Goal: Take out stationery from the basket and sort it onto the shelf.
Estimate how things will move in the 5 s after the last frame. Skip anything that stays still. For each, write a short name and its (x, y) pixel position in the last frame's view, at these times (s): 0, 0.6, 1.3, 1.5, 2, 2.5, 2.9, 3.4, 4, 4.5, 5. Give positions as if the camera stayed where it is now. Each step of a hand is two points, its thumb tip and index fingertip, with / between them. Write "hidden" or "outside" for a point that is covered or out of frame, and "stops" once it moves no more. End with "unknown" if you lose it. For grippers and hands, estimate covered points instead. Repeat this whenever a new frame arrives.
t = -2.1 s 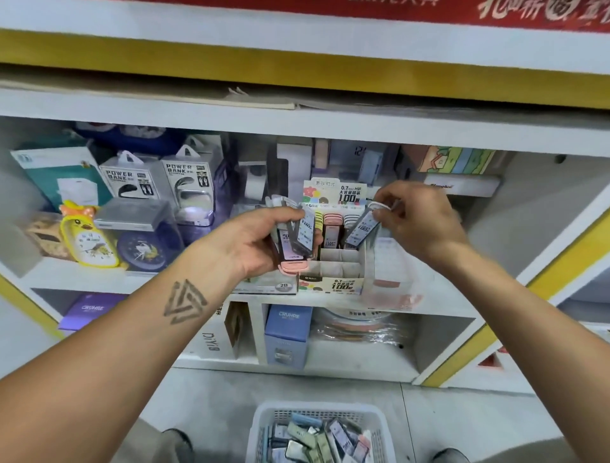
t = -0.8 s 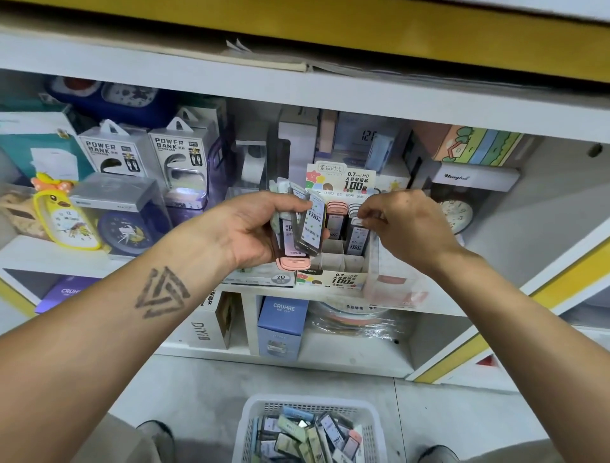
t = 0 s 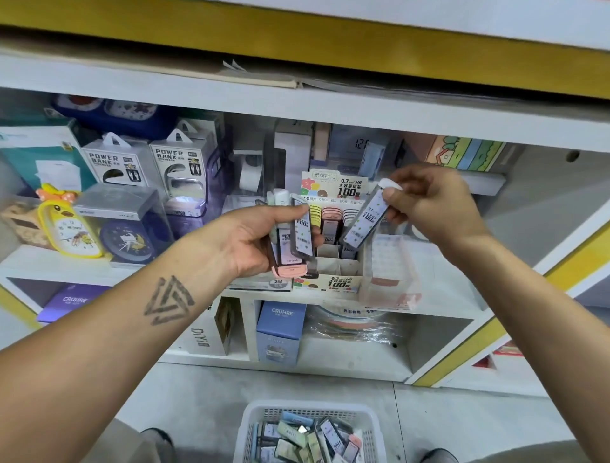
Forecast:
white-capped pencil lead case: (368, 218) (352, 238) hidden hidden hidden hidden hidden hidden hidden hidden hidden
white-capped pencil lead case: (302, 232) (321, 234) (371, 224) (361, 229) (351, 244) stops
pink-capped pencil lead case: (287, 245) (300, 253) (299, 246) (304, 248) (317, 261) (328, 262) (315, 235) (343, 211) (333, 236) (329, 238) hidden
pink-capped pencil lead case: hidden hidden hidden hidden hidden hidden (297, 250) (284, 235) (293, 239) (294, 238) (303, 226)
pink-capped pencil lead case: hidden hidden hidden hidden hidden hidden hidden (260, 241) (270, 246) stops
left hand: (311, 216)/(315, 221) (317, 230)/(328, 232) (312, 226)/(316, 224) (317, 229)/(321, 227) (327, 244)/(335, 233) (337, 248)/(347, 233) (313, 227)/(316, 209) (272, 215)/(268, 205) (283, 217)/(274, 208) (286, 218)/(280, 211) (288, 214)/(290, 210)
right hand: (387, 192)/(389, 187) (362, 211)/(358, 205) (386, 205)/(392, 194) (373, 214)/(378, 204) (352, 214)/(349, 215) (343, 227)/(343, 219) (319, 242)/(322, 239) (360, 200)/(350, 185) (339, 219)/(337, 208) (332, 218)/(332, 214) (316, 236)/(314, 225)

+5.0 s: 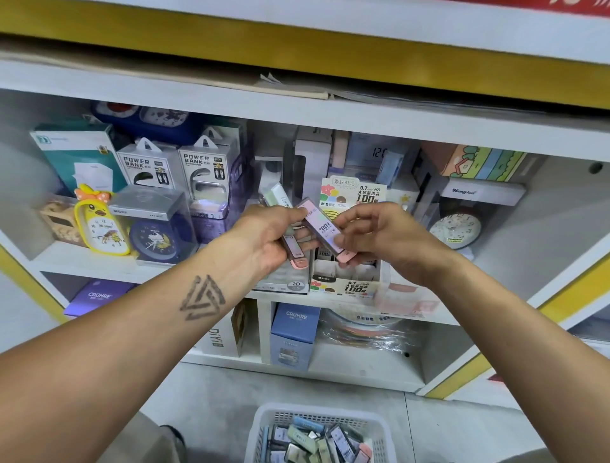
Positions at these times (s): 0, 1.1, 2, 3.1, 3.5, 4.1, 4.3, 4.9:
pink-capped pencil lead case: (326, 230) (345, 246) (335, 238) stops
pink-capped pencil lead case: (293, 246) (296, 255) (249, 251) (214, 242) (215, 239) (240, 240) (242, 241) (214, 243)
small white lead tube: hidden (322, 222) (306, 229) (276, 262) (278, 271) stops
small green lead tube: hidden (304, 244) (250, 233) (226, 228) (237, 225) (265, 222) (273, 231) (265, 242)
left hand: (308, 219)/(310, 215) (329, 235)/(335, 231) (269, 224)/(272, 223) (228, 228)/(230, 215) (238, 227)/(230, 215) (269, 222)/(261, 213) (263, 215)/(265, 220) (218, 218)/(223, 219)
right hand: (336, 240)/(333, 230) (346, 210)/(341, 213) (324, 223)/(318, 209) (278, 255)/(272, 250) (277, 262)/(270, 259) (254, 241)/(267, 205) (264, 232)/(273, 207) (272, 229)/(265, 219)

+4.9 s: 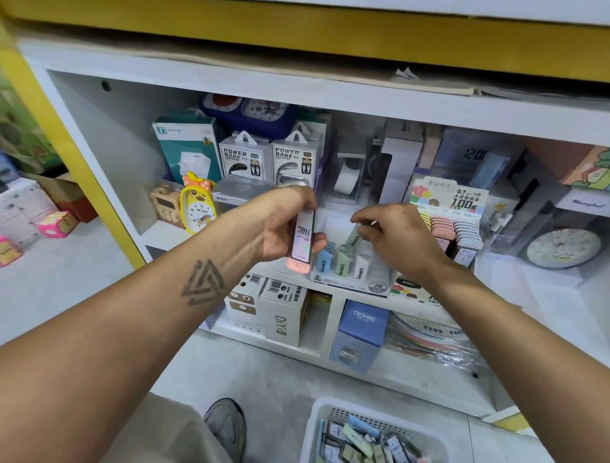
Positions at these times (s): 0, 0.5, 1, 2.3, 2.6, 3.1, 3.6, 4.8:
pink-capped pencil lead case: (302, 237) (320, 231) (406, 200) (428, 240) stops
small green lead tube: (352, 241) (347, 256) (341, 256) stops
left hand: (315, 213)/(319, 214) (313, 209)/(317, 205) (393, 215)/(379, 205) (394, 388)/(386, 394) outside/(350, 456) outside outside outside
right hand: (360, 227)/(353, 217) (358, 238)/(343, 235) (445, 204)/(446, 186) (442, 420)/(428, 420) outside outside outside outside

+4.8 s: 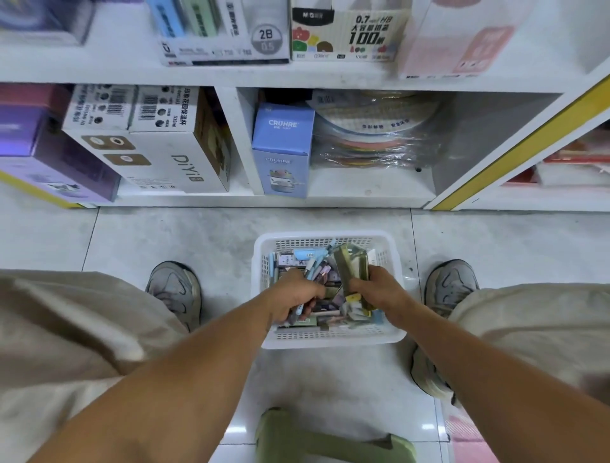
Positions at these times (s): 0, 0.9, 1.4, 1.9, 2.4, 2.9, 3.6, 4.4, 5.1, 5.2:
yellow-capped pencil lead case: (353, 277) (331, 291) (332, 287) (344, 265) (363, 231) outside outside outside outside outside
small white lead tube: hidden hidden hidden hidden hidden (294, 26) outside outside outside outside
yellow-capped pencil lead case: hidden hidden hidden hidden hidden (254, 43) outside outside outside outside
bunch of pencils and lead case: (309, 280) (309, 275) (307, 276) (309, 262) (304, 220) (216, 8) outside outside outside outside
left hand: (320, 298)/(315, 297) (328, 274)/(330, 277) (329, 273)/(326, 272) (336, 255)/(338, 262) (340, 238)/(329, 229) (292, 75)/(270, 55) outside outside outside outside
right hand: (350, 289)/(347, 287) (326, 308)/(317, 297) (320, 297)/(322, 292) (317, 288)/(322, 278) (358, 256)/(344, 245) outside outside outside outside outside

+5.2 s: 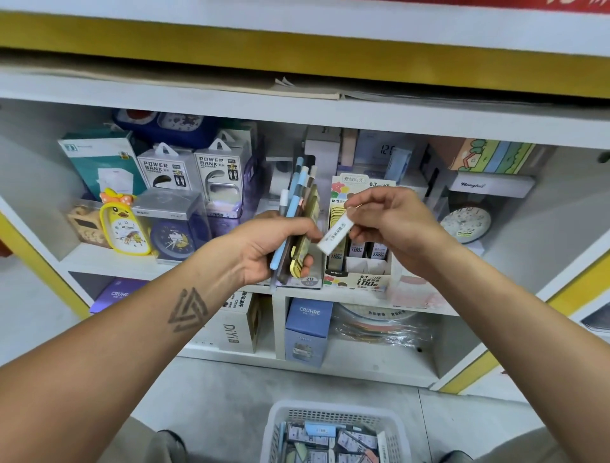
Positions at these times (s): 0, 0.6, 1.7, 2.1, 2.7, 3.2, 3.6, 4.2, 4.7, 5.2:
small white lead tube: (335, 234) (307, 229) hidden hidden hidden hidden hidden hidden hidden hidden
yellow-capped pencil lead case: (303, 241) (248, 225) (287, 239) (334, 225) (348, 216) (364, 244) (341, 247) (340, 250) (339, 254) hidden
yellow-capped pencil lead case: hidden hidden hidden hidden (328, 214) (301, 215) (305, 222) (324, 219) (359, 223) (347, 251)
purple mechanical pencil: hidden hidden hidden hidden (325, 260) (291, 261) (291, 268) (311, 267) (307, 238) (311, 246)
bunch of pencils and lead case: (287, 224) (230, 215) (265, 224) (309, 217) (307, 215) (276, 214) (280, 219) (297, 220) (292, 222) (296, 230)
left hand: (318, 239)/(318, 239) (267, 220)/(261, 224) (301, 226)/(309, 233) (345, 217)/(349, 219) (339, 211)/(342, 214) (311, 214)/(310, 217) (314, 221)/(314, 222) (333, 219)/(335, 220) (323, 223)/(320, 230) (327, 234)/(325, 240)
right hand: (351, 216)/(348, 213) (319, 222)/(315, 217) (305, 216)/(303, 210) (324, 251)/(325, 231) (342, 241)/(348, 201) (374, 241)/(360, 228) (352, 231)/(336, 210) (325, 238)/(333, 231) (369, 220)/(363, 205) (347, 241)/(349, 229)

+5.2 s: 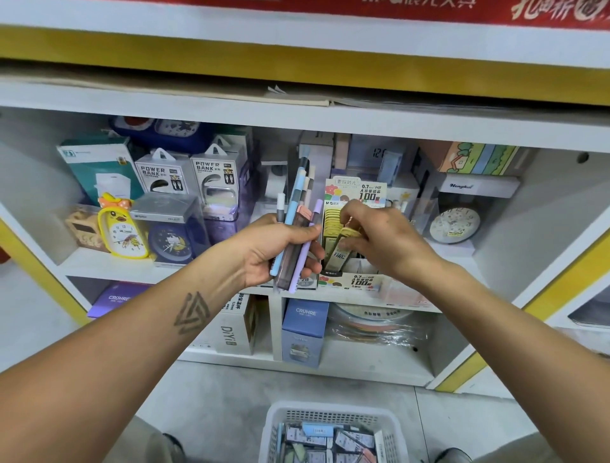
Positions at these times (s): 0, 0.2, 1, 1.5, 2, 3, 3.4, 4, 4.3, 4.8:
purple mechanical pencil: (305, 246) (308, 250) (435, 218) (418, 223) (410, 223) stops
blue mechanical pencil: hidden hidden (357, 162) (370, 173) (391, 172) (431, 217) (425, 221) stops
pale pink mechanical pencil: hidden hidden (361, 185) (372, 195) (388, 200) (367, 201) (379, 201) (388, 205) (400, 219) (435, 215)
bunch of pencils and lead case: (291, 231) (294, 235) (341, 233) (350, 243) (360, 247) (337, 244) (352, 245) (360, 247) (367, 253) (351, 244)
left hand: (321, 234)/(319, 241) (327, 238)/(322, 244) (374, 235)/(369, 238) (382, 245)/(376, 246) (394, 252)/(388, 255) (372, 252)/(368, 252) (387, 249)/(382, 252) (394, 252)/(390, 251) (399, 260)/(402, 255) (390, 243)/(380, 244)
right hand: (341, 241)/(342, 229) (343, 223)/(337, 224) (457, 179)/(466, 178) (433, 199)/(437, 203) (426, 209)/(422, 212) (447, 193)/(456, 189) (438, 208)/(443, 209) (434, 207)/(427, 202) (408, 206)/(403, 209) (456, 190)/(464, 186)

